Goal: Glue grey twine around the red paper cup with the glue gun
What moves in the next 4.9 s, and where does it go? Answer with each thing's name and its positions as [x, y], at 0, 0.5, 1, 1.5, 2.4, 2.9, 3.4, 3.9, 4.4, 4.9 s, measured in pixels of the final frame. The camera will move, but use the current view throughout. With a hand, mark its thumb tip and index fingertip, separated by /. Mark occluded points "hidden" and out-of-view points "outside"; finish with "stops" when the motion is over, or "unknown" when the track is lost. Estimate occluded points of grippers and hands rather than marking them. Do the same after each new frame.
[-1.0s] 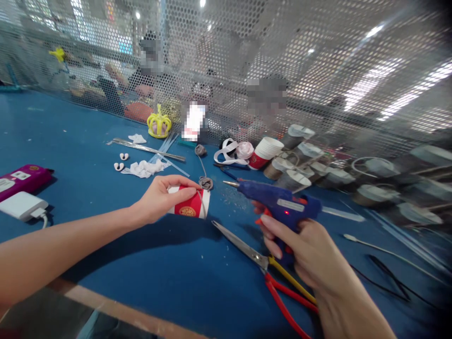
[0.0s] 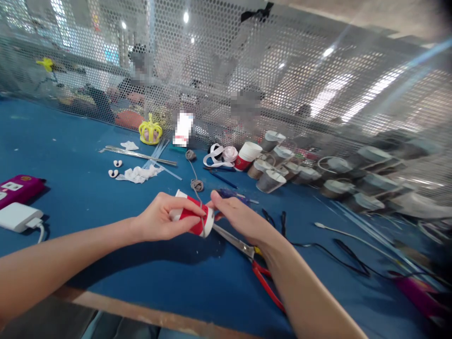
grey twine: [201, 203] [204, 210] [211, 210] stops
right hand: [209, 192]/[200, 218] [204, 204]/[204, 209] [212, 196]/[211, 201] [212, 195]/[212, 200] [212, 196]/[212, 202] [211, 196]/[211, 205] [209, 198]/[210, 205] [210, 197]/[210, 205] [209, 198]/[210, 206] [207, 200]/[208, 207]

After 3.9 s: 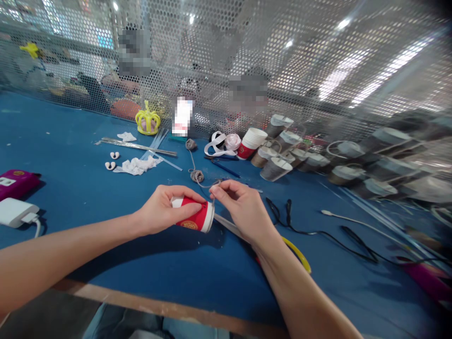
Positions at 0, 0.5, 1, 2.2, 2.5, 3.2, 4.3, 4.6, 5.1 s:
red paper cup: [194, 215] [193, 215] [193, 215] [192, 214] [192, 213] [187, 203] [188, 193] stops
grey twine: [213, 201] [212, 200] [211, 200] [208, 200] [208, 199] [204, 199] stops
left hand: [201, 207]/[203, 205] [201, 206]/[204, 204] [201, 206]/[204, 204] [198, 207]/[202, 205] [199, 206]/[202, 204] [192, 185]/[191, 185] [193, 195]/[197, 194] stops
right hand: [212, 186]/[212, 195] [210, 188]/[211, 196] [208, 189]/[209, 197] [207, 192]/[208, 200] [206, 192]/[208, 199] [206, 194]/[204, 201] [206, 198]/[204, 202] stops

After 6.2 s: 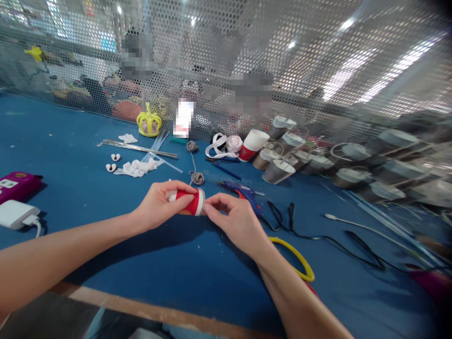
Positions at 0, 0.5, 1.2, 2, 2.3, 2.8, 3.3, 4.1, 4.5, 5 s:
red paper cup: [187, 201] [186, 202] [184, 203] [183, 202] [183, 204] [188, 204] [188, 204] [189, 199] [194, 198] [198, 192]
grey twine: [202, 204] [200, 205] [199, 207] [198, 208] [198, 209] [202, 207] [203, 207] [204, 202] [207, 190] [207, 180]
left hand: [192, 197]/[195, 195] [192, 196]/[193, 194] [192, 192]/[191, 191] [191, 188]/[190, 188] [192, 189]/[190, 189] [194, 199]/[196, 198] [195, 200]/[197, 198] [194, 197]/[198, 186] [198, 200]/[207, 190] [201, 193]/[208, 186]
right hand: [206, 205]/[202, 210] [204, 209]/[201, 213] [204, 211]/[200, 214] [203, 211]/[200, 213] [204, 212]/[201, 217] [205, 206]/[203, 214] [205, 204]/[203, 213] [206, 199]/[206, 208] [213, 190]/[204, 188] [219, 172]/[199, 179]

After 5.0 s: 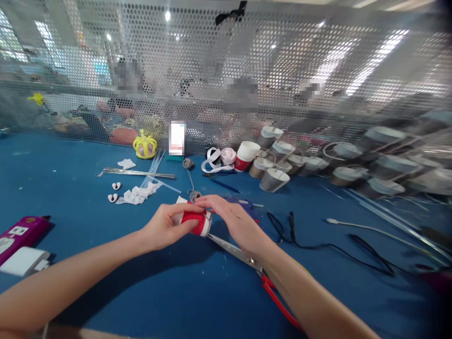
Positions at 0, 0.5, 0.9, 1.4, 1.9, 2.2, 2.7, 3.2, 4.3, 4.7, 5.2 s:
red paper cup: [194, 219] [185, 217] [182, 216] [179, 212] [182, 213] stops
blue hot glue gun: [244, 203] [242, 206] [242, 207] [249, 190] [233, 211] [237, 222] [236, 229] stops
grey twine: [201, 208] [192, 205] stops
left hand: [197, 221]/[204, 212] [186, 217]/[192, 215] [185, 218]/[190, 214] [183, 212]/[189, 209] [184, 219]/[190, 215] stops
right hand: [210, 200]/[193, 207] [244, 207]/[246, 208] [248, 217]/[248, 214] [241, 201]/[245, 204] [222, 220]/[226, 229] [226, 227]/[227, 239] [229, 236]/[222, 238] [241, 232]/[224, 233] stops

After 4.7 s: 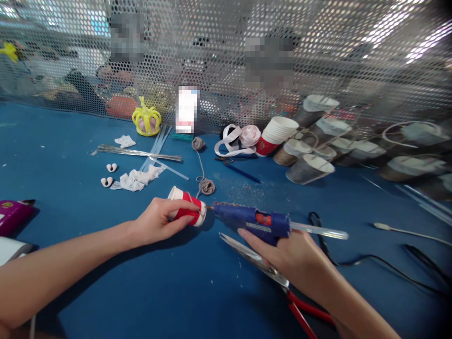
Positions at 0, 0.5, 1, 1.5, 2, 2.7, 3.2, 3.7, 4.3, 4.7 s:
blue hot glue gun: [254, 222] [256, 225] [250, 216] [253, 219] [251, 218] [254, 228] [253, 232] [253, 232] [257, 228] [278, 191]
right hand: [262, 233]/[237, 231] [267, 237]/[240, 234] [242, 220]/[239, 229] [249, 229]/[242, 231] [244, 222]/[241, 231] [254, 240]/[235, 239] [257, 243]/[234, 242] [254, 241]/[234, 242] [258, 241]/[239, 241] [261, 198]/[264, 211]

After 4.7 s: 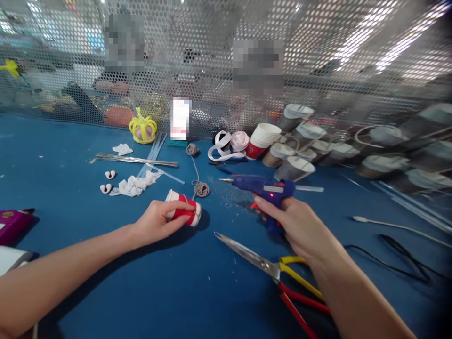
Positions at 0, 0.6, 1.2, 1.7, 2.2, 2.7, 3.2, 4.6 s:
red paper cup: [184, 209] [187, 215] [194, 229] [196, 233] [195, 233] [194, 232] [194, 232] [185, 215]
blue hot glue gun: [265, 190] [246, 192] [252, 200] stops
grey twine: [194, 199] [192, 203] [203, 211] [210, 220] [215, 222] [215, 221] [213, 219] [202, 219]
left hand: [186, 217]/[193, 211] [189, 228]/[196, 223] [195, 252]/[204, 248] [195, 247]/[205, 239] [193, 245]/[204, 234] [193, 244]/[202, 234] [192, 245]/[201, 236] [189, 216]/[194, 208]
right hand: [251, 197]/[255, 209] [247, 194]/[257, 205] [200, 220]/[193, 213] [204, 222]/[210, 230] [212, 210]/[216, 214] [212, 209]/[217, 217] [210, 212]/[216, 219] [206, 220]/[206, 225]

